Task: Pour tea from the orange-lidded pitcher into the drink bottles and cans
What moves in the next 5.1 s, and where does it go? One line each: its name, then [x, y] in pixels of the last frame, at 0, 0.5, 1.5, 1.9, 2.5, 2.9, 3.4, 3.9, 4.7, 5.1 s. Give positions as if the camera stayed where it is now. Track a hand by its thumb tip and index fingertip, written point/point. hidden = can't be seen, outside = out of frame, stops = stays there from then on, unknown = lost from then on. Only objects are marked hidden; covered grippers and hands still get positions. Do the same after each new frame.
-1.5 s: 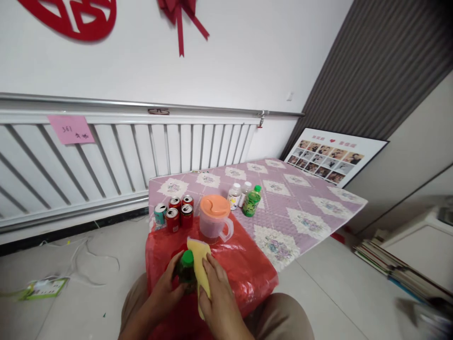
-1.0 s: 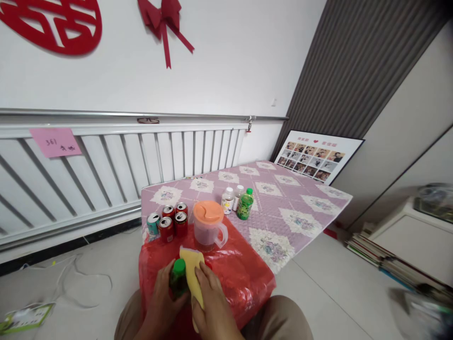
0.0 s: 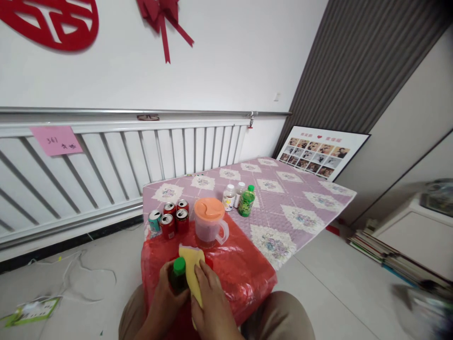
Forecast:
yellow cloth: [193, 272] [194, 271] [194, 273] [197, 281] [193, 278] [198, 287] [193, 283] [193, 277] [189, 282] [195, 290]
left hand: [186, 283]/[176, 261] [180, 289]/[175, 261] [187, 286]/[177, 262] [181, 293]/[179, 261] [184, 289]/[176, 262] [183, 294]/[174, 255] [181, 287]/[173, 261] [176, 289]/[177, 255] [175, 286]/[177, 255] [179, 284]/[174, 256]
right hand: [202, 297]/[194, 266] [204, 296]/[194, 264] [203, 297]/[195, 266] [202, 296]/[198, 267] [196, 293]/[196, 263] [202, 291]/[200, 267] [193, 297]/[197, 267] [196, 288]/[198, 258] [190, 296]/[191, 263] [198, 293]/[197, 267]

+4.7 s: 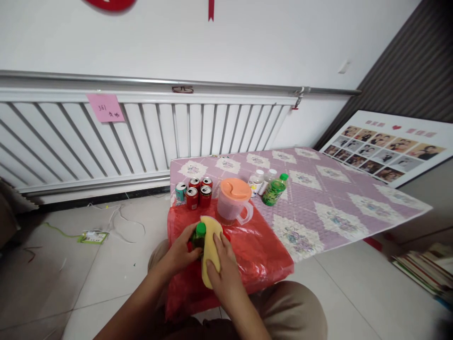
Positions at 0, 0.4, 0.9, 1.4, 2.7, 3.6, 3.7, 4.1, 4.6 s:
green tea bottle with green cap: [199, 238] [201, 238] [199, 237] [201, 238] [198, 244] [195, 233] [195, 232] [195, 228] [203, 235]
yellow cloth: [211, 248] [214, 256] [210, 249] [213, 247] [218, 258] [221, 254] [213, 252] [219, 260] [222, 269]
left hand: [199, 248]/[202, 223] [202, 247]/[200, 224] [200, 248]/[199, 224] [201, 250]/[203, 223] [198, 249]/[194, 222] [199, 240]/[191, 219] unknown
right hand: [211, 259]/[214, 233] [217, 259]/[218, 239] [211, 259]/[214, 235] [216, 254]/[218, 231] [218, 255]/[216, 237] [225, 260]/[224, 240] [217, 263]/[219, 238] [223, 256]/[222, 241] [229, 257]/[217, 248]

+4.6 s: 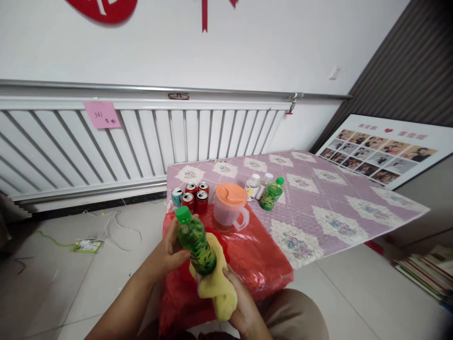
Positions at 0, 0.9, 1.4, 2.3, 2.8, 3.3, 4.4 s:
green tea bottle with green cap: [195, 243] [194, 238] [199, 244] [191, 233] [195, 242] [189, 238] [206, 258]
yellow cloth: [217, 279] [216, 253] [218, 279] [211, 270] [216, 271] [211, 257] [251, 260]
left hand: [193, 249]/[191, 215] [199, 240]/[187, 216] [197, 249]/[195, 217] [191, 231]/[177, 211] [196, 245]/[190, 219] [196, 240]/[182, 218] [208, 261]/[199, 233]
right hand: [223, 266]/[212, 256] [216, 265]/[219, 242] [222, 265]/[215, 253] [216, 264]/[216, 248] [220, 264]/[221, 249] [212, 278]/[212, 249] [247, 277]/[248, 252]

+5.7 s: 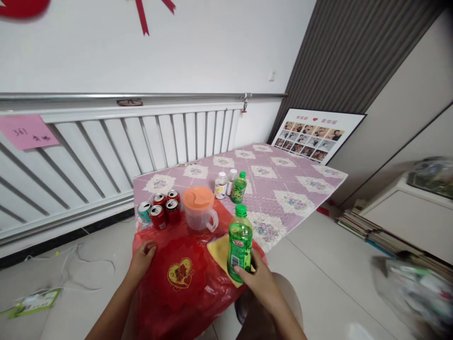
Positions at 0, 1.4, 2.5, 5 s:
green tea bottle with green cap: [240, 244] [232, 192] [231, 191] [227, 192]
left hand: [155, 246]/[155, 242] [157, 244]/[157, 244] [158, 244]/[159, 243] [150, 229]/[145, 221]
right hand: [236, 265]/[238, 247] [225, 201]/[232, 198] [229, 200]/[235, 197] unknown

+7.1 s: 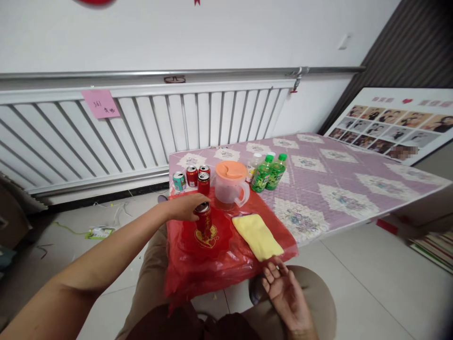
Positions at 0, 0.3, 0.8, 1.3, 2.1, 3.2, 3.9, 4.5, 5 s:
red drink can: [201, 215] [205, 226] [204, 222] [204, 222] [204, 220] [206, 219] [207, 220] [201, 216] [202, 219]
orange-lidded pitcher: [230, 182] [230, 182] [230, 182] [230, 182] [230, 182] [233, 179] [238, 192] [245, 209] [238, 215]
right hand: [288, 268]/[277, 258] [286, 268]/[276, 258] [284, 267]/[274, 258] [281, 267]/[270, 259] [265, 210]/[261, 208] [247, 167]/[250, 180] unknown

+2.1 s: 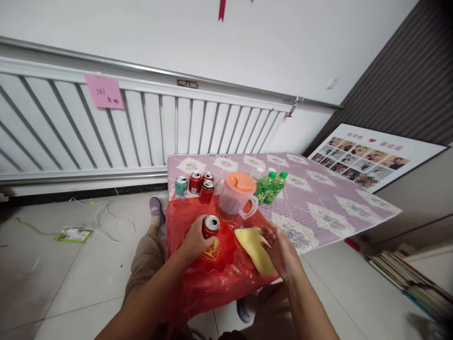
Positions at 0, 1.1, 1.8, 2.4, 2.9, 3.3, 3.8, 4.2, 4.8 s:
orange-lidded pitcher: [237, 195] [240, 191] [248, 205] [259, 225] [253, 230] [252, 228] [252, 226] stops
right hand: [276, 226]/[269, 224] [259, 182]/[260, 195] unknown

